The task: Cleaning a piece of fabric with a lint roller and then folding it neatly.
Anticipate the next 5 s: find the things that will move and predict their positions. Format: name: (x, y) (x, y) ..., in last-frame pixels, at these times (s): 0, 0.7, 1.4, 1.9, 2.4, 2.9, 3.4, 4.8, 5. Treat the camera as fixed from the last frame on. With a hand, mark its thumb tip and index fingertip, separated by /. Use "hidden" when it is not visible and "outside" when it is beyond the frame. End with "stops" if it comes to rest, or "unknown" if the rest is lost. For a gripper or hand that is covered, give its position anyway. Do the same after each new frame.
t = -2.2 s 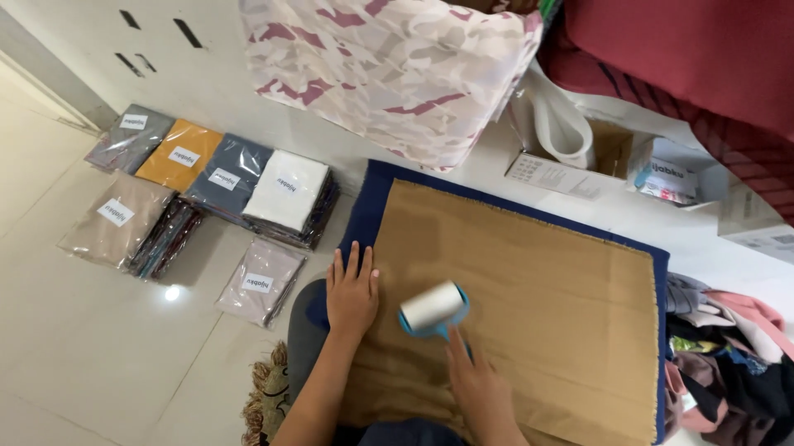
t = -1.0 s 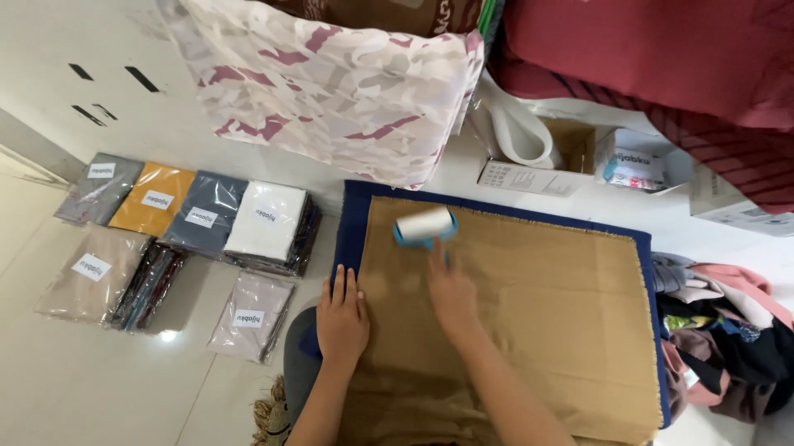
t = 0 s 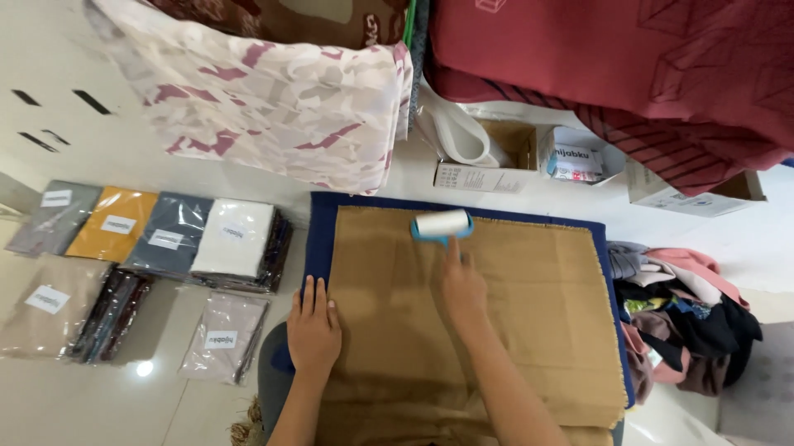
blue lint roller: (443, 229) (514, 353) (500, 284) (542, 296) (553, 295) (606, 320) (595, 250) (765, 206) (755, 205)
left hand: (331, 305)/(321, 280) (335, 300)/(325, 277) (332, 303)/(322, 280) (334, 300)/(324, 277) (335, 303)/(326, 280) (332, 299)/(325, 278) (330, 298)/(323, 277) (340, 295)/(329, 276) (296, 315)/(298, 307)
right hand: (446, 264)/(454, 239) (519, 395)/(526, 365) (500, 334)/(508, 302) (540, 348)/(547, 314) (546, 340)/(559, 309) (597, 362)/(610, 332) (590, 283)/(600, 263) (770, 259)/(785, 195) (757, 311)/(726, 302)

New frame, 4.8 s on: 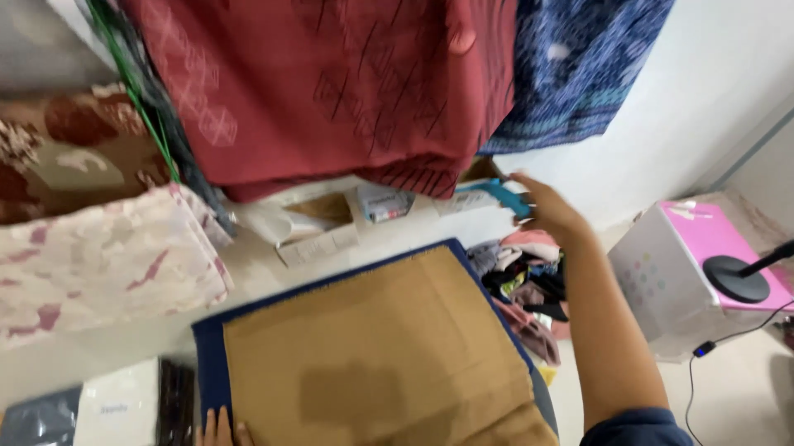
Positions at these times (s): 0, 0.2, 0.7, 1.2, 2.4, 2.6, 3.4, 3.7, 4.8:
tan fabric: (372, 362) (372, 362) (371, 400) (383, 392) (366, 401) (368, 383) (359, 353) (362, 346) (361, 374)
left hand: (239, 418)/(221, 405) outside outside outside (173, 399)/(177, 408) (187, 332)/(190, 339) (251, 323)/(241, 318) (327, 319)/(320, 298) (253, 392)/(242, 370)
right hand: (523, 219)/(507, 176) (542, 257)/(528, 260) (539, 391)/(531, 389) (526, 392)/(534, 400) (506, 277)/(521, 291) (474, 243)/(476, 247) (444, 253)/(451, 249) (347, 314)/(344, 286) (469, 309)/(479, 285)

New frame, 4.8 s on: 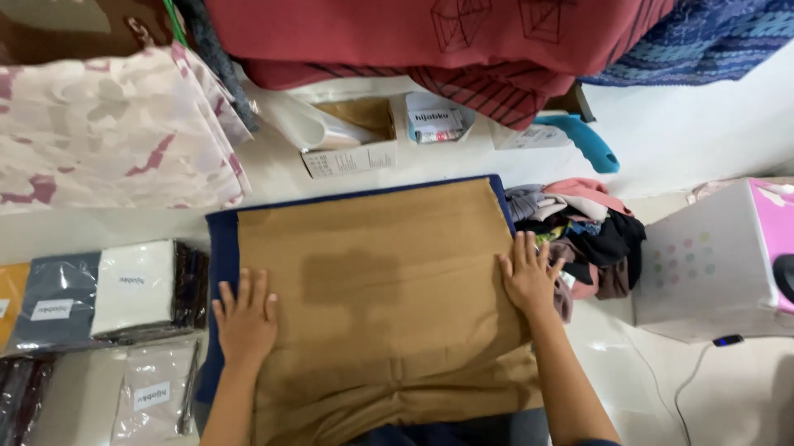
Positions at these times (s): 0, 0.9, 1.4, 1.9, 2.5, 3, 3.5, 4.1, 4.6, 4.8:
blue lint roller: (572, 128) (572, 128) (449, 226) (304, 342) (256, 285) (337, 298) (313, 247) (366, 256) (374, 274) (415, 346)
left hand: (272, 297)/(261, 273) (261, 347)/(247, 319) (262, 342)/(242, 318) (257, 349)/(237, 325) (255, 354)/(234, 329) (297, 290)/(279, 265) stops
right hand: (502, 257)/(519, 234) (568, 261)/(562, 246) unknown

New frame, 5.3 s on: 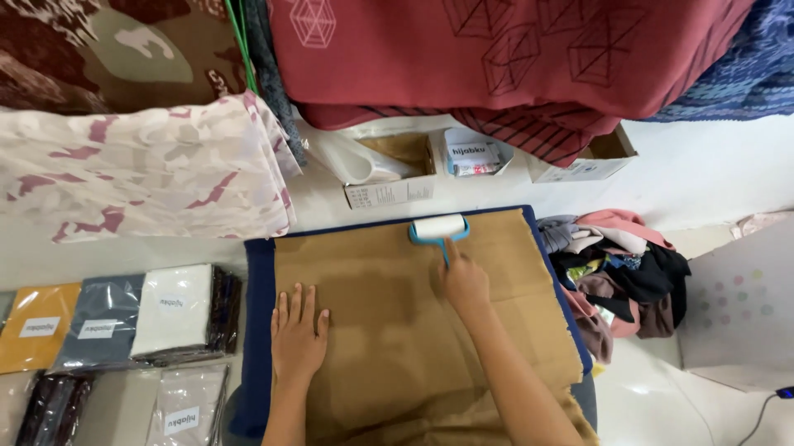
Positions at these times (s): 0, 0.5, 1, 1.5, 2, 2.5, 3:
blue lint roller: (439, 232) (496, 361) (484, 228) (530, 342) (525, 241) (526, 233) (595, 148)
right hand: (441, 265)/(448, 239) (517, 406)/(517, 373) (491, 261)/(496, 237) (545, 390)/(548, 355) (534, 276)/(536, 249) (547, 269)/(546, 239) (617, 174)/(617, 153)

